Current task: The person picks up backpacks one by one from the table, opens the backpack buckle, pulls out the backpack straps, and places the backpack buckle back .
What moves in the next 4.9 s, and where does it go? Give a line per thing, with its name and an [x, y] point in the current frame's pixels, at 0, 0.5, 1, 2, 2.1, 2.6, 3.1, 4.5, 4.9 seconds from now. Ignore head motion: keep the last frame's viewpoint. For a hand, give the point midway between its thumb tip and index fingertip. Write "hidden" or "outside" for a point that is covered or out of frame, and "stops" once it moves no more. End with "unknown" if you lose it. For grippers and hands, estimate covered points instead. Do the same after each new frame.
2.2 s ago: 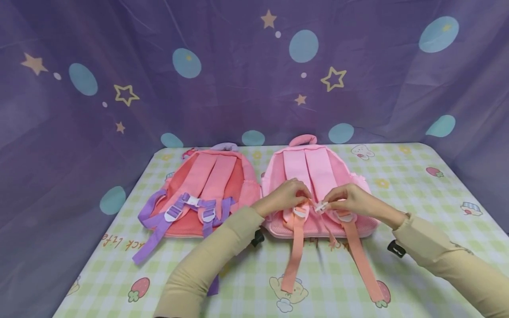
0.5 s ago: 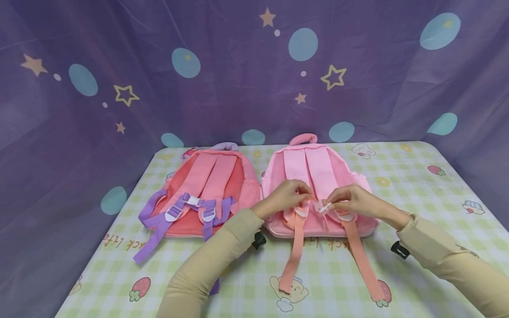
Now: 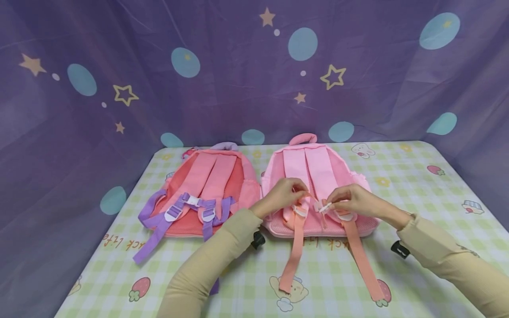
left hand: [301, 193] [300, 191] [297, 189] [297, 190] [297, 190] [299, 189] [294, 195] [279, 223] [286, 223]
right hand: [324, 206] [324, 207] [324, 209] [323, 217] [323, 218] [328, 215] [341, 209] [342, 219] [348, 218]

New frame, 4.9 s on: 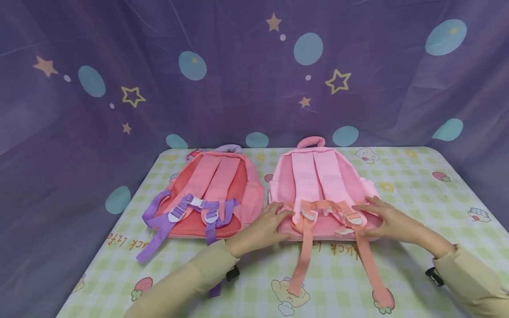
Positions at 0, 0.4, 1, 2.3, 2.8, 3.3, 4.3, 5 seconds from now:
light pink backpack with peach straps: [322, 190] [331, 189] [346, 189] [373, 188] [377, 188] stops
left hand: [289, 226] [300, 225] [316, 223] [348, 223] [352, 222] [329, 216] [260, 208] [210, 205]
right hand: [352, 222] [362, 220] [381, 218] unknown

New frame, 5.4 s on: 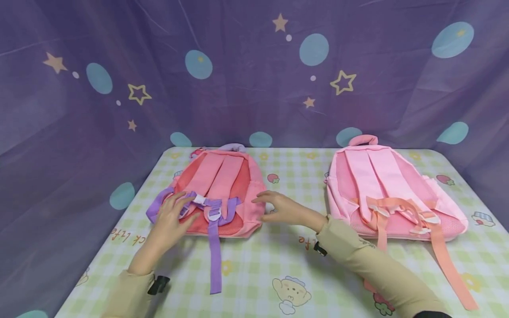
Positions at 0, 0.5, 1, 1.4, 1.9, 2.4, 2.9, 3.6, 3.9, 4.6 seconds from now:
coral backpack with purple straps: [216, 191] [217, 191] [217, 192] [217, 191] [228, 192] [247, 192] [261, 191] [276, 192] [276, 192] [283, 193]
left hand: [191, 207] [177, 210] [173, 216] [173, 217] [185, 219] [204, 218] [220, 218] [238, 219] [239, 220] [245, 220]
right hand: [250, 210] [235, 216] [232, 221] [232, 221] [244, 222] [264, 223] [279, 223] [298, 224] [298, 224] [306, 227]

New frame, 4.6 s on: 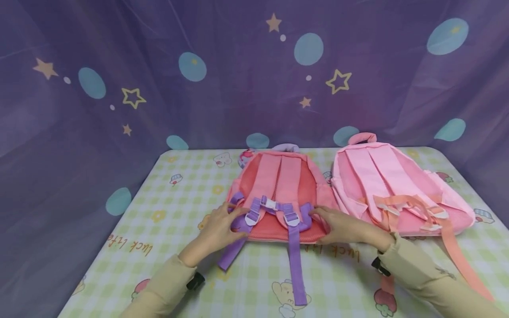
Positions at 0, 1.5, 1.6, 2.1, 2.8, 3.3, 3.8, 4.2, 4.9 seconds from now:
left hand: [243, 223] [261, 201] [261, 202] [261, 203] [264, 200] [267, 198] [267, 198] [263, 198] [256, 191]
right hand: [305, 229] [271, 205] [271, 205] [270, 206] [271, 203] [270, 201] [271, 201] [274, 200] [275, 203]

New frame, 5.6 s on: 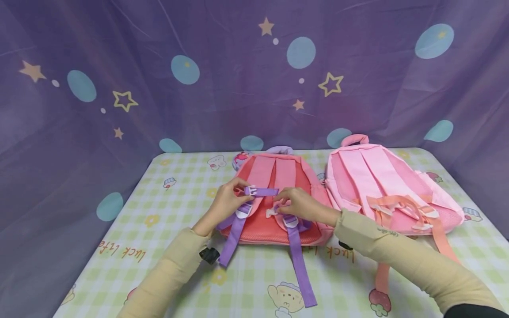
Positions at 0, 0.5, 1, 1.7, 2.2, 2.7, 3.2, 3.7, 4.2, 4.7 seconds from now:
left hand: [246, 192] [248, 194] [253, 195] [256, 196] stops
right hand: [269, 206] [269, 196] [264, 193] [265, 199] [266, 197] [264, 197] [262, 197] [269, 196] [266, 196] [264, 196]

